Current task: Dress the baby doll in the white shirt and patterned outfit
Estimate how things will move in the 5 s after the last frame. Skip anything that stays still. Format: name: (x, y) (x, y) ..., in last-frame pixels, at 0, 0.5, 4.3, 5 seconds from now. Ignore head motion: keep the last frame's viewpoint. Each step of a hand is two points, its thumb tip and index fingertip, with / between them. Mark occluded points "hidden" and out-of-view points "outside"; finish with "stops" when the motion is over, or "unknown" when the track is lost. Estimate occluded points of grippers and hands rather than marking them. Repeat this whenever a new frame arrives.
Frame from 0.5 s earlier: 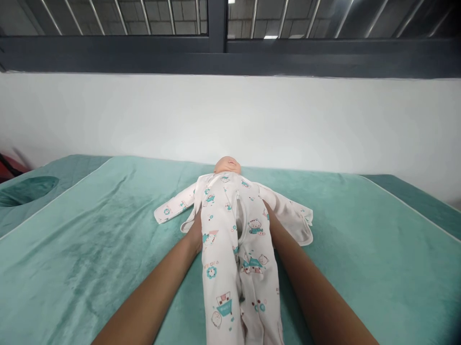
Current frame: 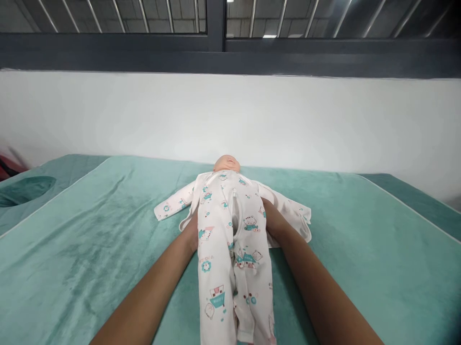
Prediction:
white patterned baby pants: (232, 245) (230, 256) (231, 293) (228, 259)
right hand: (247, 209)/(242, 205) (270, 310)/(266, 307) outside (241, 189)/(243, 191)

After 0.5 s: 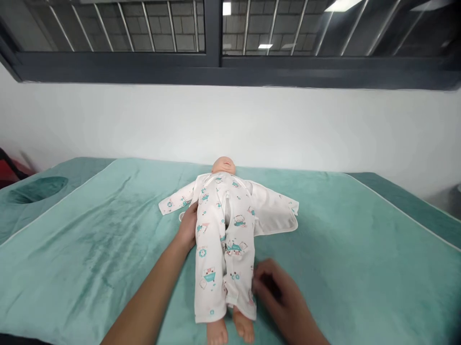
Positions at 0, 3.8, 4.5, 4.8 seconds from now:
white patterned baby pants: (225, 240) (225, 265) (224, 244) (225, 240)
left hand: (211, 208)/(211, 201) (206, 224)/(213, 213) (205, 185)/(204, 190) (203, 181)/(204, 184)
right hand: (256, 278)/(254, 277) (253, 321)/(247, 318) (235, 184)/(237, 186) (239, 180)/(240, 184)

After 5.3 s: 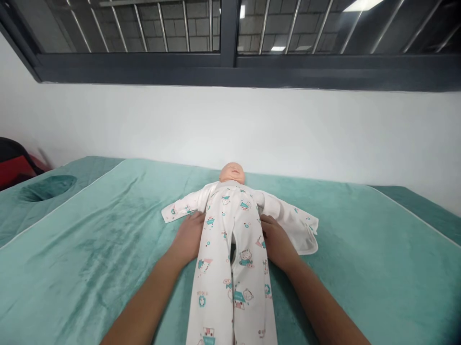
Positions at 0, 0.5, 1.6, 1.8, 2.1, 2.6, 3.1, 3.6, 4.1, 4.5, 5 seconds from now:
white patterned baby pants: (233, 261) (241, 263) (242, 262) (246, 262) (247, 265) outside stops
left hand: (211, 228)/(212, 229) (218, 239)/(221, 242) (215, 241)/(214, 244) (218, 242)/(219, 241) (219, 241)/(224, 239) (212, 256)/(219, 257) (203, 268)/(207, 277) (209, 278)/(210, 291) (203, 268)/(212, 281) (193, 231)/(186, 224) (184, 227)/(182, 228)
right hand: (258, 231)/(251, 235) (254, 244)/(248, 229) unknown

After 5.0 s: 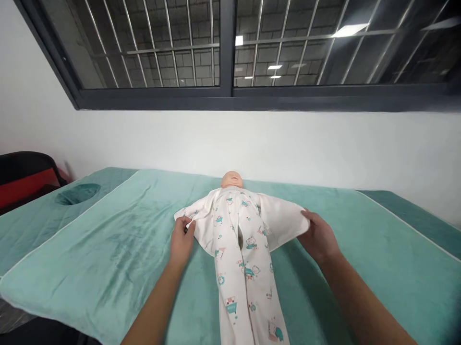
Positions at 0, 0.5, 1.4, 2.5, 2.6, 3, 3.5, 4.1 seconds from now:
white patterned baby shirt: (235, 199) (233, 209) (236, 211) stops
left hand: (194, 221)/(191, 223) (193, 220)/(190, 216) (248, 239)/(255, 240) (205, 240)/(206, 241) (198, 233)/(196, 229) (182, 216)/(181, 206) (171, 213)/(173, 204) (172, 216)/(175, 207)
right hand: (300, 210)/(293, 213) (243, 240)/(241, 243) (256, 244)/(248, 237) (269, 239)/(270, 250) (275, 235)/(274, 243) (295, 221)/(300, 219) (297, 214)/(299, 222) (303, 209)/(307, 204)

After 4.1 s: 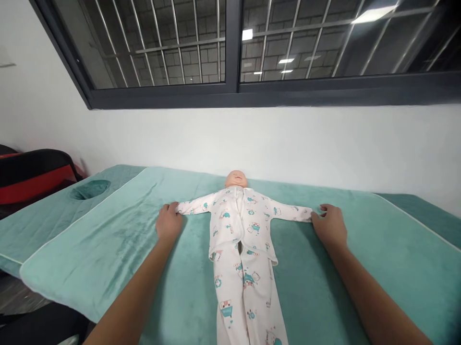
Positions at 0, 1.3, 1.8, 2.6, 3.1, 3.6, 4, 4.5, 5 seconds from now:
left hand: (176, 214)/(179, 205) (173, 213)/(175, 207) (174, 214)/(174, 208) (194, 209)/(194, 203) (230, 186)/(233, 188) (233, 183)/(236, 186) (236, 183)/(239, 185) (239, 184)/(238, 186) (239, 188)/(238, 185)

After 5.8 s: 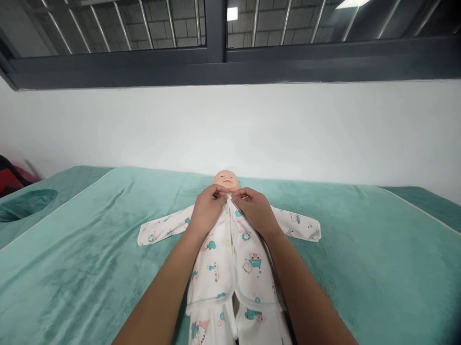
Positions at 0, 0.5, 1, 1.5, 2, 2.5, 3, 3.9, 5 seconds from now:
left hand: (225, 196)/(230, 194) (217, 199)/(230, 196) (216, 203)/(229, 202) (214, 212)/(221, 214) (224, 220)/(223, 223) (232, 218)/(230, 222) (228, 226)/(225, 229) (231, 218)/(230, 222) (229, 217)/(224, 226)
right hand: (235, 198)/(233, 198) (231, 202)/(230, 200) (229, 204)/(234, 208) (233, 220)/(238, 227) (237, 230)/(243, 237) (236, 220)/(236, 224) (234, 223)/(234, 227) (237, 221)/(235, 224) (235, 225)/(232, 228)

